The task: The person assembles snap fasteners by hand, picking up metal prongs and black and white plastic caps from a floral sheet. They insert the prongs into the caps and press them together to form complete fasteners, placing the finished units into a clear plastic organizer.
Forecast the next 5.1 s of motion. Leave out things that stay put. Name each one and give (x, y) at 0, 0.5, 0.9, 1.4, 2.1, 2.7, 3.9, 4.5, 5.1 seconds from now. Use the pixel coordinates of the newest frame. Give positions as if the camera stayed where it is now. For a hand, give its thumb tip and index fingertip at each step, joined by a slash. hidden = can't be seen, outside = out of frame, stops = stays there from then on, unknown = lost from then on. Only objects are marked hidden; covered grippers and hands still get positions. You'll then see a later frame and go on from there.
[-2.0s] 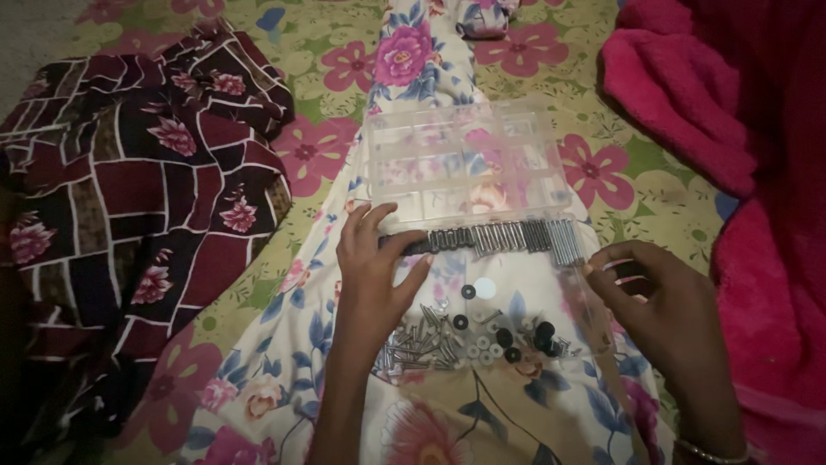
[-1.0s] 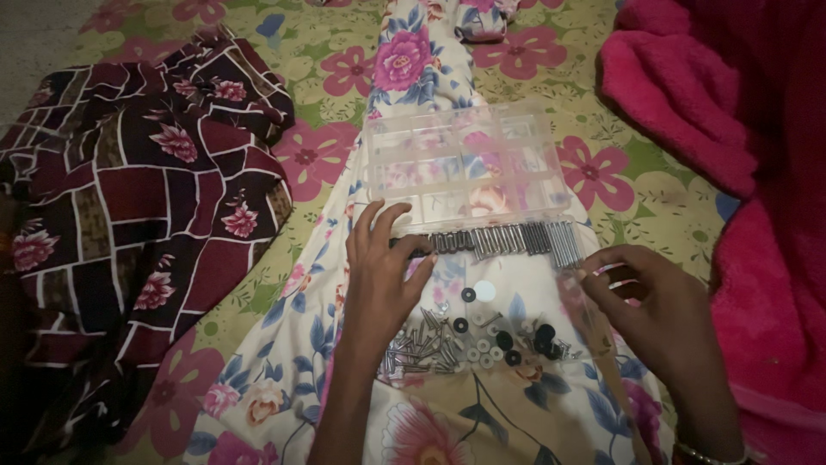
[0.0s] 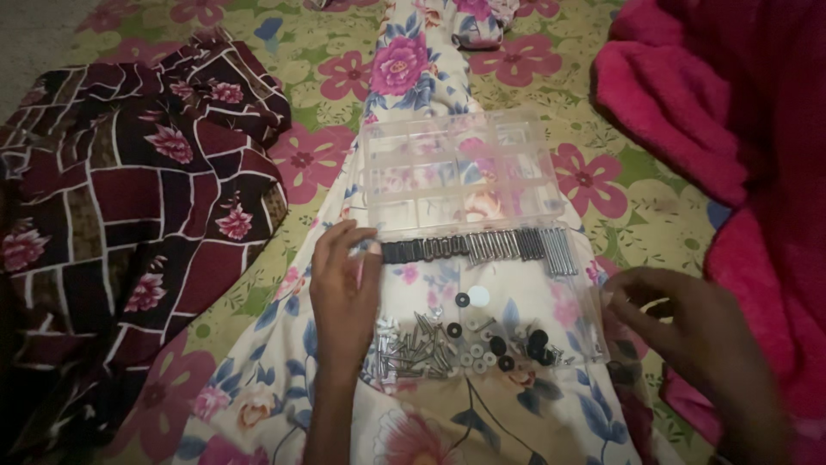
black plastic cap: (462, 300) (462, 300) (462, 300) (462, 300) (460, 290) (458, 282) (407, 284) (526, 302) (531, 299)
black plastic cap: (538, 338) (538, 338) (538, 338) (538, 338) (538, 338) (538, 338) (550, 328) (541, 299) (539, 296)
left hand: (374, 251)/(373, 237) (371, 248)/(369, 232) (365, 251)/(363, 236) (418, 256)/(416, 243) (466, 310)/(467, 295) (451, 290)/(456, 273) (403, 299)/(412, 272) (513, 314)/(518, 292) (523, 316)/(524, 287)
right hand: (607, 299)/(613, 285) (542, 355)/(529, 311) (559, 328)/(545, 295) (523, 308)/(525, 296) (554, 315)/(543, 303) (571, 321)/(567, 306) (547, 328)/(541, 318) (549, 311)/(537, 300) (544, 301)/(529, 291)

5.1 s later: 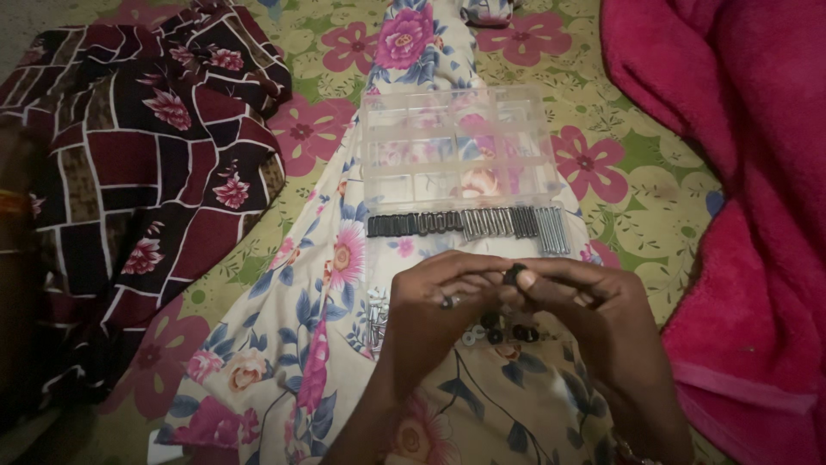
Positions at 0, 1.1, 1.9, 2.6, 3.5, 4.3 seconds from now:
black plastic cap: (511, 275) (496, 270) (470, 252) (458, 247) (491, 269) (485, 275)
black plastic cap: (516, 271) (498, 269) (470, 252) (459, 247) (491, 269) (486, 275)
black plastic cap: (490, 319) (490, 319) (490, 319) (486, 318) (493, 270) (488, 275)
left hand: (503, 293)/(506, 264) (493, 287)/(492, 267) (470, 269)/(466, 238) (459, 261)/(456, 236) (489, 285)/(486, 256) (490, 288)/(490, 260)
right hand: (525, 279)/(512, 269) (523, 281)/(507, 280) (539, 303)/(530, 285) (488, 337)/(487, 314) (510, 278)/(500, 269) (507, 278)/(497, 273)

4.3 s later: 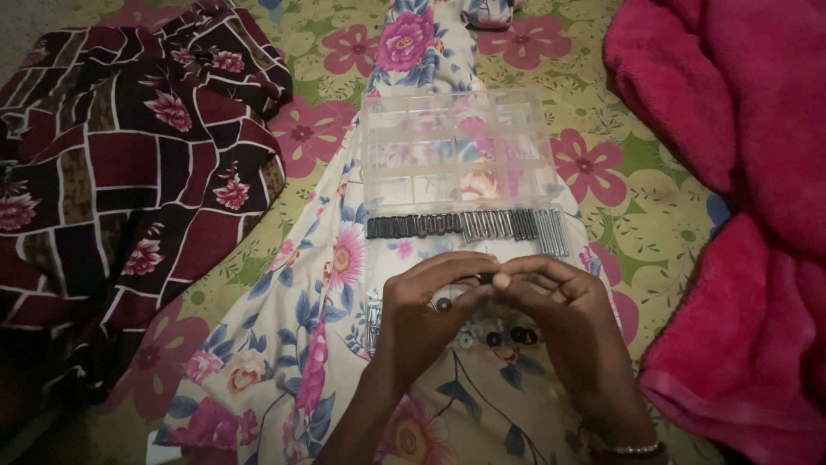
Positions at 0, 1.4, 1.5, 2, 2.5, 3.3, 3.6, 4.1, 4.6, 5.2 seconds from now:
black plastic cap: (485, 278) hidden hidden hidden (488, 291) (465, 288) (415, 266) (357, 245) (354, 252) (359, 252)
black plastic cap: (485, 278) hidden hidden hidden (488, 291) (466, 288) (416, 266) (361, 245) hidden hidden
black plastic cap: (488, 278) hidden hidden hidden (488, 291) (466, 288) (416, 266) (363, 245) (372, 248) hidden
left hand: (490, 291)/(490, 263) (500, 310)/(503, 274) (499, 309)/(502, 277) (495, 304)/(499, 279) (496, 299)/(497, 271) (451, 309)/(455, 253) (331, 246)/(335, 225) (336, 250)/(352, 245) stops
right hand: (507, 281)/(497, 276) (507, 293)/(500, 290) (510, 288)/(501, 290) (507, 294)/(501, 296) (503, 297)/(503, 290) (476, 296)/(479, 271) (414, 280)/(410, 263) (357, 263)/(355, 250) (367, 258)/(366, 236) (362, 264)/(360, 243)

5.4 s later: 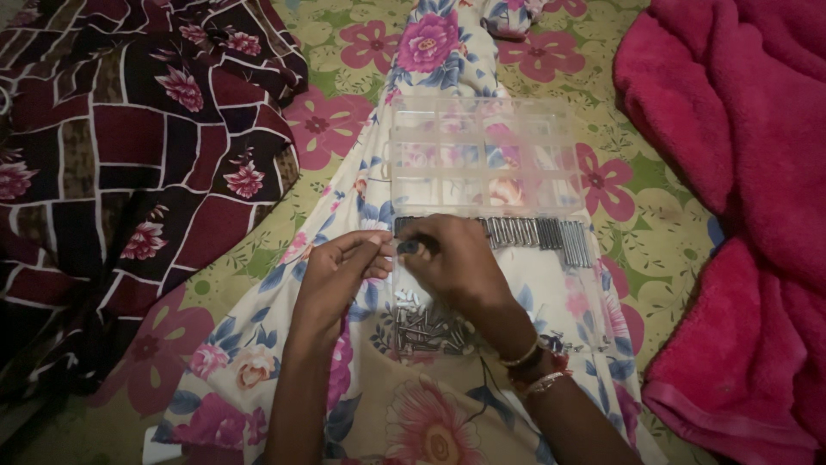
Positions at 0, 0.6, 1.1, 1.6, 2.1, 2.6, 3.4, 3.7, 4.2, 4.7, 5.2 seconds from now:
black plastic cap: hidden hidden hidden (441, 264) hidden hidden hidden hidden (441, 265) (443, 268) (423, 254)
right hand: (405, 260)/(403, 234) (410, 253)/(403, 231) (433, 256)/(426, 242) (413, 268)/(419, 256) (406, 261)/(420, 249) (404, 258)/(418, 247) (397, 258)/(420, 256) (433, 256)/(437, 255) (438, 280)/(445, 262) (442, 279)/(450, 268) (420, 268)/(432, 262)

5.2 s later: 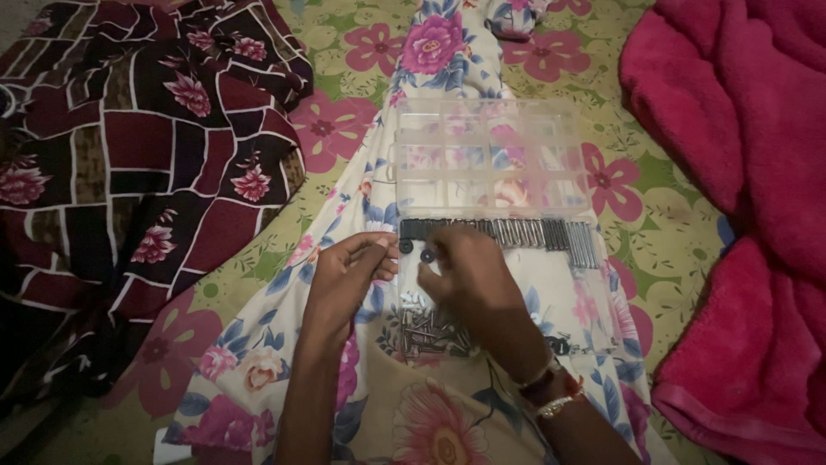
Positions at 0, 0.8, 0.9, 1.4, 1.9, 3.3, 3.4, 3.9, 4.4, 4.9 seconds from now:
right hand: (425, 270)/(437, 264) (424, 261)/(436, 253) (423, 259)/(437, 249) (424, 260)/(438, 259) (423, 259)/(435, 252) (562, 346)/(561, 334) (569, 346)/(566, 340) (583, 312)/(569, 314) (583, 333)/(566, 327) (566, 352)/(561, 341)

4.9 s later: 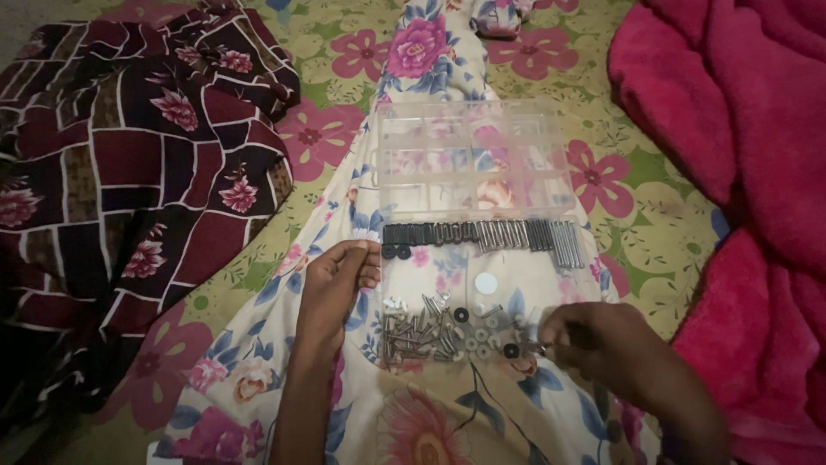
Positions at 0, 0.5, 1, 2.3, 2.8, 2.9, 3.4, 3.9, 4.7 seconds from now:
black plastic cap: (545, 346) (550, 310) (543, 291) (543, 291) (543, 291) (543, 291) (543, 291) (543, 296) (477, 268)
black plastic cap: (511, 350) (511, 350) (511, 350) hidden (549, 294) (547, 295) (547, 295) (546, 297) (477, 268)
right hand: (551, 351)/(547, 340) (561, 318)/(557, 312) (572, 292)/(563, 279) (546, 318)/(542, 313) (562, 295)/(555, 281) (561, 297)/(556, 275) (545, 309)/(539, 287) (543, 308)/(536, 287) (468, 287)/(474, 267)

